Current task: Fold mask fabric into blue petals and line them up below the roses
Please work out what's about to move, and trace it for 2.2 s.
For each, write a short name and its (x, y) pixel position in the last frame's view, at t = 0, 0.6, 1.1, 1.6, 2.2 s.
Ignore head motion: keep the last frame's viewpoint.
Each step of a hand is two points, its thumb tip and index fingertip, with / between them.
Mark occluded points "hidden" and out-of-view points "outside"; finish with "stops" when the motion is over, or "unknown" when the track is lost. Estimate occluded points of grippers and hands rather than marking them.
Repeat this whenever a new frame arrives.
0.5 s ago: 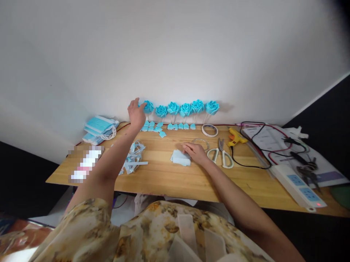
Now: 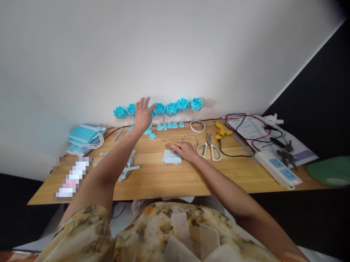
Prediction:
left hand: (148, 110)/(155, 105) (172, 106)/(178, 103) (171, 113)/(177, 110) (196, 161)/(216, 159) (191, 181)/(189, 190)
right hand: (172, 146)/(169, 150) (182, 131)/(178, 132) (194, 108)/(206, 96) (194, 106)/(201, 98) (186, 109)/(184, 104)

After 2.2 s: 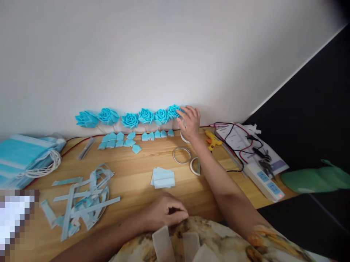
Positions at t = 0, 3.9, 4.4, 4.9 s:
folded blue petal: (136, 148) (143, 141) stops
left hand: (190, 216)/(185, 224) (139, 146)/(138, 147) (136, 144)/(136, 139) (129, 144)/(128, 139)

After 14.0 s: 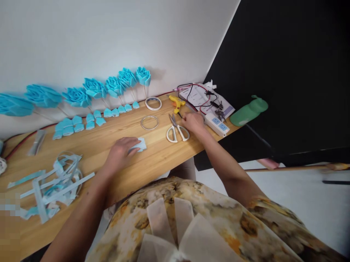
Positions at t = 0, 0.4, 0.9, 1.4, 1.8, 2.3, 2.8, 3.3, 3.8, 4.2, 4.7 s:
left hand: (140, 147)/(141, 142) (139, 148)/(141, 144) (139, 148)/(141, 145) (139, 148)/(141, 144) (131, 140)/(134, 140) (127, 138)/(130, 137) (126, 139)/(130, 136) (126, 139)/(130, 137) (128, 142)/(131, 137) (127, 145)/(132, 144) (129, 142)/(132, 146)
right hand: (184, 119)/(185, 120) (193, 123)/(193, 123) (189, 103)/(190, 100) (199, 95)/(199, 89) (185, 98)/(183, 95) (137, 149)/(136, 148) (139, 147)/(139, 151) (142, 146)/(140, 149) (139, 140)/(136, 140) (141, 139)/(140, 139) (142, 137)/(139, 139)

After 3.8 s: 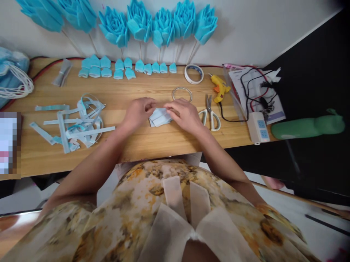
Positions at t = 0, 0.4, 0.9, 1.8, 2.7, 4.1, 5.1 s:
light blue mask fabric piece: (160, 115) (160, 116) (161, 115) (161, 116) (156, 103) (162, 105) (158, 100)
left hand: (153, 109)/(158, 104) (152, 111)/(156, 112) (155, 109)/(156, 115) (162, 107)/(159, 113) (156, 98)/(154, 103) (160, 106)/(158, 89) (160, 100)/(155, 109)
right hand: (167, 111)/(162, 109) (167, 110)/(165, 111) (170, 108)/(167, 109) (167, 107)/(166, 108) (164, 108)/(163, 109) (163, 110)/(160, 93) (164, 109)/(159, 107)

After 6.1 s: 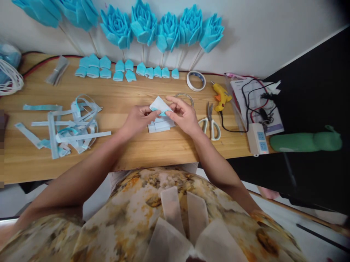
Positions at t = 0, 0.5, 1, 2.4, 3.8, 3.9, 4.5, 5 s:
light blue mask fabric piece: (160, 106) (163, 105) (164, 105) (165, 118) (164, 115) (164, 115) (161, 107) (161, 106)
left hand: (162, 112)/(158, 118) (161, 110)/(158, 115) (163, 112)/(160, 117) (166, 115)/(157, 125) (163, 111)/(159, 118) (162, 111)/(160, 118) (158, 103)/(156, 111) (160, 103)/(157, 110)
right hand: (165, 113)/(164, 102) (164, 115)/(163, 103) (165, 112)/(164, 105) (168, 115)/(165, 116) (164, 113)/(168, 117) (164, 113)/(168, 117) (169, 105)/(172, 112) (161, 114)/(162, 116)

